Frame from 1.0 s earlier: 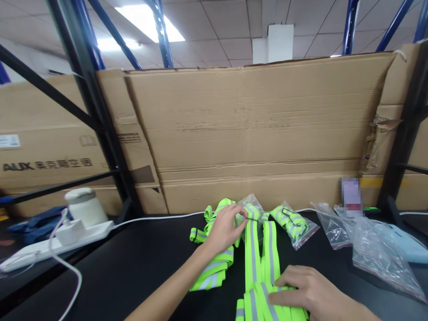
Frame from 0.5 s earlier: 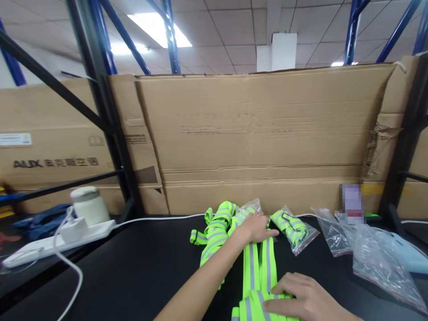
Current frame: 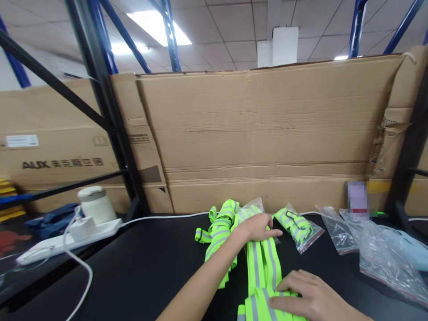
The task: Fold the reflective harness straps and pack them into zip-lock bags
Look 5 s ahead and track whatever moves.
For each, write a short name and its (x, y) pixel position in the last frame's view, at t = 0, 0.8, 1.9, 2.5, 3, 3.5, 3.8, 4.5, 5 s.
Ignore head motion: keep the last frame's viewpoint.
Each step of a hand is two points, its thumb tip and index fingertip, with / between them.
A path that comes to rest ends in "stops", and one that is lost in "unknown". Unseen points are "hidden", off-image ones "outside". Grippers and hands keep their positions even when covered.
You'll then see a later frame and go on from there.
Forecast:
neon green reflective harness: (264, 281) (287, 273) (298, 270) (289, 260) (292, 252) (293, 248) (301, 239) (302, 262) (298, 272)
clear zip-lock bag: (252, 209) (252, 209) (252, 209) (252, 209) (252, 209) (252, 209) (261, 229) (267, 225) (268, 216)
left hand: (280, 233)/(270, 230) (314, 237)/(298, 238) (286, 283)/(305, 257) (296, 264)/(283, 248) (295, 263)/(287, 239) (294, 264)/(291, 250) (271, 249)/(274, 227) (268, 255)/(273, 246) (260, 252)/(279, 234)
right hand: outside/(268, 303) (288, 269)/(286, 274) (296, 249)/(294, 262) (291, 276)/(284, 253) (292, 264)/(289, 244) (293, 265)/(290, 240) (300, 247)/(299, 231) (303, 264)/(298, 252) (295, 270)/(290, 265)

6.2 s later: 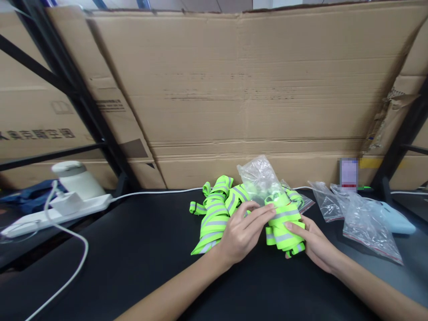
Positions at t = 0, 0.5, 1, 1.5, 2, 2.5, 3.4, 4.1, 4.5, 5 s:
neon green reflective harness: (286, 226) (288, 225) (286, 226) (282, 229) (283, 230) (281, 227) (286, 217) (275, 213) (273, 213) (271, 212)
clear zip-lock bag: (261, 180) (258, 183) (258, 192) (253, 192) (259, 190) (264, 193) (282, 199) (275, 207) (273, 211) (271, 213)
left hand: (262, 218)/(277, 212) (262, 217)/(273, 207) (270, 233)/(278, 207) (269, 223)/(279, 213) (278, 228)/(284, 222) (283, 235)/(285, 234) (292, 250)/(284, 213) (276, 223)/(272, 213) (269, 224)/(271, 216) (273, 235)/(271, 221)
right hand: (284, 223)/(279, 217) (288, 220)/(284, 220) (283, 227)/(279, 212) (278, 235)/(274, 216) (280, 238)/(281, 227) (280, 235)/(280, 214) (289, 215)/(298, 205) (279, 227)/(279, 205) (281, 226)/(277, 210) (281, 232)/(276, 218)

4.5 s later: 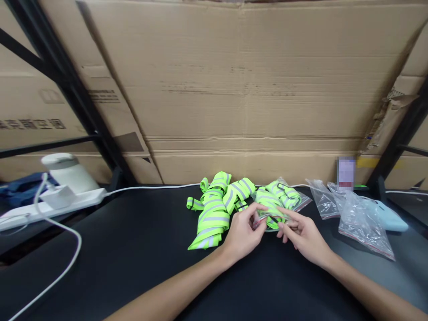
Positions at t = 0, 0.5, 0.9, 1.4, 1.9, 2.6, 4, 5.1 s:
neon green reflective harness: (270, 210) (269, 209) (265, 210) (265, 208) (265, 209) (262, 200) stops
clear zip-lock bag: (270, 208) (269, 210) (266, 213) (265, 213) (266, 213) (263, 205) stops
left hand: (267, 221)/(268, 212) (270, 232)/(268, 217) (270, 226)/(260, 225) (259, 229)/(257, 225) (255, 233)/(261, 226) (249, 226)/(259, 219) (247, 216)/(250, 220) (248, 216)/(246, 223)
right hand: (278, 223)/(274, 207) (278, 228)/(273, 215) (277, 225)/(271, 217) (281, 227)/(274, 227) (287, 230)/(283, 226) (278, 218)/(286, 220) (282, 218)/(275, 220) (281, 218)/(277, 219)

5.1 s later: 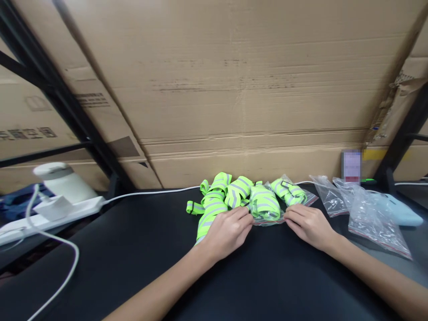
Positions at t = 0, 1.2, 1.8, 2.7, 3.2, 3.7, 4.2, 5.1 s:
left hand: (252, 219)/(250, 226) (253, 222)/(255, 226) (258, 224)/(260, 227) (260, 223)/(257, 229) (263, 222)/(263, 228) (268, 223)/(267, 227) stops
right hand: (287, 218)/(283, 220) (286, 218)/(282, 222) (276, 227)/(272, 226) (283, 221)/(279, 223) (281, 222)/(278, 226) (278, 224)/(274, 226) (276, 225)/(275, 229) (276, 225)/(274, 229)

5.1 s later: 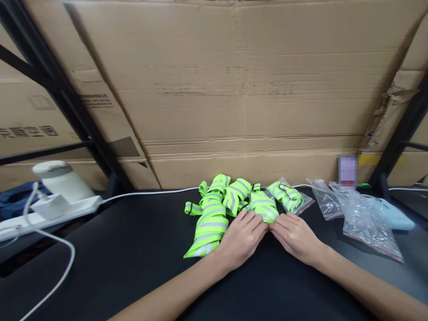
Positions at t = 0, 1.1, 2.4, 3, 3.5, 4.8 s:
neon green reflective harness: (237, 194) (237, 194) (237, 196) (238, 196) (238, 194) (264, 215)
left hand: (267, 227)/(264, 231) (260, 234)/(272, 229) (232, 210)/(227, 204) (230, 212)/(235, 190) (229, 198)/(229, 191) (244, 208)/(254, 207)
right hand: (273, 227)/(271, 231) (277, 226)/(263, 213) (273, 230)/(266, 216) (272, 233)/(264, 217) (273, 231)/(264, 216) (282, 237)/(279, 210)

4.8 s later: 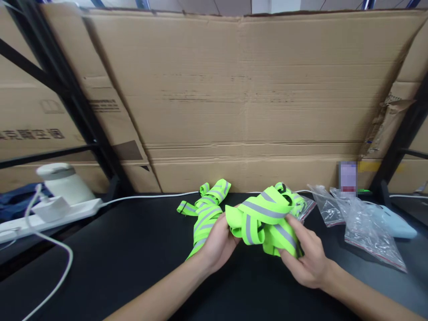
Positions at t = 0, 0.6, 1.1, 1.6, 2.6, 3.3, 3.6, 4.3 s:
neon green reflective harness: (266, 220) (283, 229) (265, 256) (259, 261) (271, 259) (271, 253) (266, 253) (264, 262)
left hand: (247, 213)/(256, 212) (262, 231)/(268, 229) (261, 230)/(253, 201) (250, 232)/(256, 214) (239, 215)/(245, 197) (228, 189)/(230, 190) (222, 182)/(223, 183) (228, 189)/(224, 194)
right hand: (285, 243)/(282, 216) (301, 248)/(288, 246) (262, 320)/outside outside (284, 204)/(284, 202) (309, 185)/(306, 196) (304, 188)/(301, 191) (302, 190)/(297, 191)

